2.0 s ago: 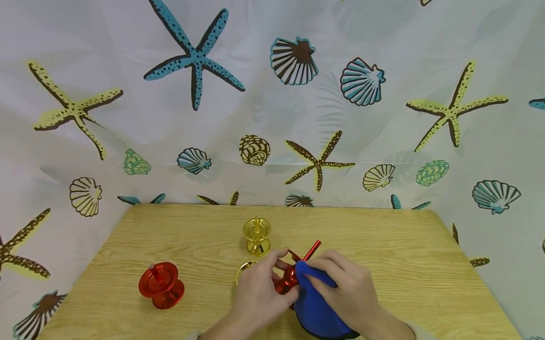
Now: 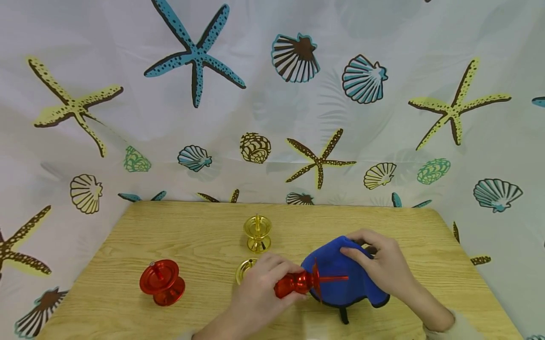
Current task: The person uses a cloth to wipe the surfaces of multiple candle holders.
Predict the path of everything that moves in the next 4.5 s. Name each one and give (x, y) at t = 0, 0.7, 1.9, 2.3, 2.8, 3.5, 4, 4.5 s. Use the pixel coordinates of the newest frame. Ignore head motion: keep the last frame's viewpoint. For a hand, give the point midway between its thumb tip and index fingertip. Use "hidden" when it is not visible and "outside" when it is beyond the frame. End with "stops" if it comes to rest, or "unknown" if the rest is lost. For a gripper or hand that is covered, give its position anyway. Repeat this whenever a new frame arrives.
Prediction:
red candle holder: (302, 281) (307, 288) (292, 287) (297, 291) (300, 286) (292, 280) (296, 283) (292, 260)
blue cloth with black trim: (345, 274) (335, 271) (311, 277) (330, 294) (326, 283) (318, 266) (330, 289) (340, 280)
left hand: (287, 272) (293, 277) (280, 277) (282, 282) (286, 278) (282, 270) (283, 270) (281, 255)
right hand: (320, 239) (304, 261) (289, 287) (290, 270) (296, 272) (291, 290) (306, 252) (322, 237)

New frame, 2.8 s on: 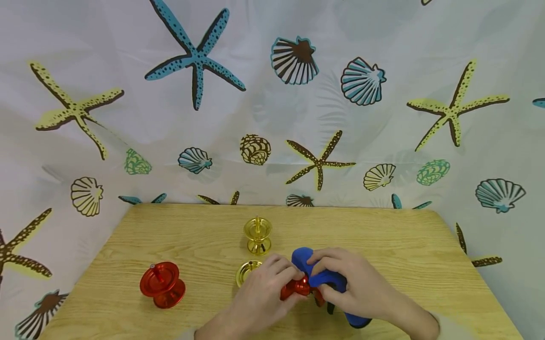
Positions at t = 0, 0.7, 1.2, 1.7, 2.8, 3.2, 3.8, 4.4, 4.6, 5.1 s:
red candle holder: (301, 285) (294, 279) (298, 282) (293, 259) (302, 264) (303, 266) (300, 264) (307, 263) (306, 266) (302, 266)
blue cloth with black trim: (328, 281) (320, 264) (331, 288) (341, 279) (329, 291) (327, 297) (327, 289) (332, 293) stops
left hand: (287, 277) (283, 270) (285, 270) (283, 254) (289, 246) (289, 249) (288, 246) (285, 244) (289, 247) (288, 249)
right hand: (298, 271) (293, 288) (307, 251) (323, 236) (310, 246) (302, 256) (306, 260) (309, 252) (308, 253) (308, 258)

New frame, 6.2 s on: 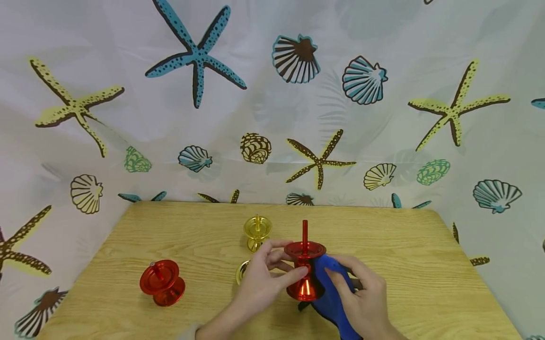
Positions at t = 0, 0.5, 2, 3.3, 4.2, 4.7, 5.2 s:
red candle holder: (305, 263) (304, 264) (223, 224) (205, 229) stops
blue cloth with black trim: (331, 296) (331, 292) (356, 287) stops
left hand: (285, 246) (289, 249) (211, 213) (194, 224) (213, 232) (179, 242) (156, 259)
right hand: (306, 254) (308, 258) (338, 243) stops

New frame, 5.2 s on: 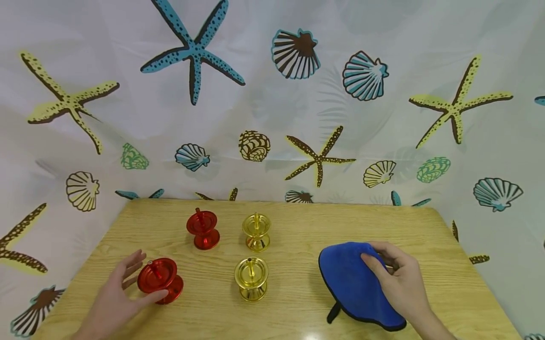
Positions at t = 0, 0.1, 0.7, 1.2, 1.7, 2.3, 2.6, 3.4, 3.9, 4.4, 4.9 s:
red candle holder: (160, 280) (160, 280) (161, 280) (168, 272) (189, 262) (229, 242) (258, 249) (290, 273) (294, 278) (296, 278) (298, 281)
blue cloth with black trim: (357, 285) (357, 285) (356, 286) (356, 285) (357, 282) (352, 275) (344, 270) (339, 286) (337, 294) (318, 262) (321, 276)
left hand: (153, 258) (154, 261) (159, 265) (165, 257) (184, 247) (220, 230) (246, 235) (277, 255) (283, 261) (286, 262) (288, 265)
right hand: (338, 242) (338, 242) (338, 242) (338, 241) (339, 240) (336, 234) (331, 232) (313, 243) (301, 247) (297, 265) (297, 260)

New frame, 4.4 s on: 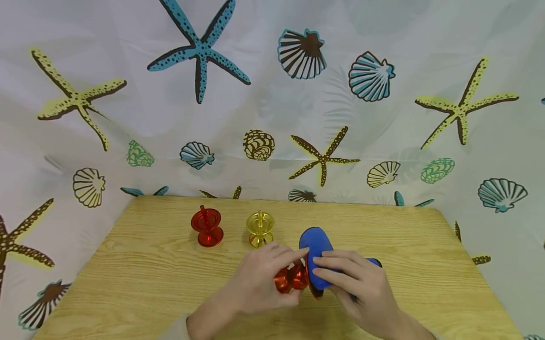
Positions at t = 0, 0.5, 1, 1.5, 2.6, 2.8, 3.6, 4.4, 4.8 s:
blue cloth with black trim: (321, 262) (324, 275) (333, 300) (322, 271) (335, 299) (337, 309) (342, 300) (330, 294) (327, 301)
right hand: (300, 265) (300, 259) (300, 255) (309, 274) (299, 265) (300, 261) (317, 257) (305, 264) (299, 272)

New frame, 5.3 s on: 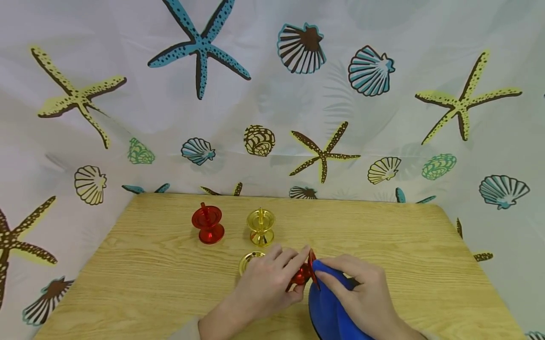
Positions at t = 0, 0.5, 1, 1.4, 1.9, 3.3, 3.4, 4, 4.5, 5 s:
red candle holder: (301, 274) (296, 271) (300, 274) (299, 272) (305, 275) (299, 262) stops
blue cloth with black trim: (331, 307) (329, 299) (341, 295) (342, 291) (332, 305) (337, 289) (337, 287) (333, 292) (333, 291) (332, 296)
left hand: (289, 257) (286, 255) (289, 257) (289, 255) (293, 258) (287, 247) stops
right hand: (298, 257) (304, 274) (322, 258) (323, 255) (305, 262) (321, 256) (319, 255) (311, 256) (313, 254) (304, 253)

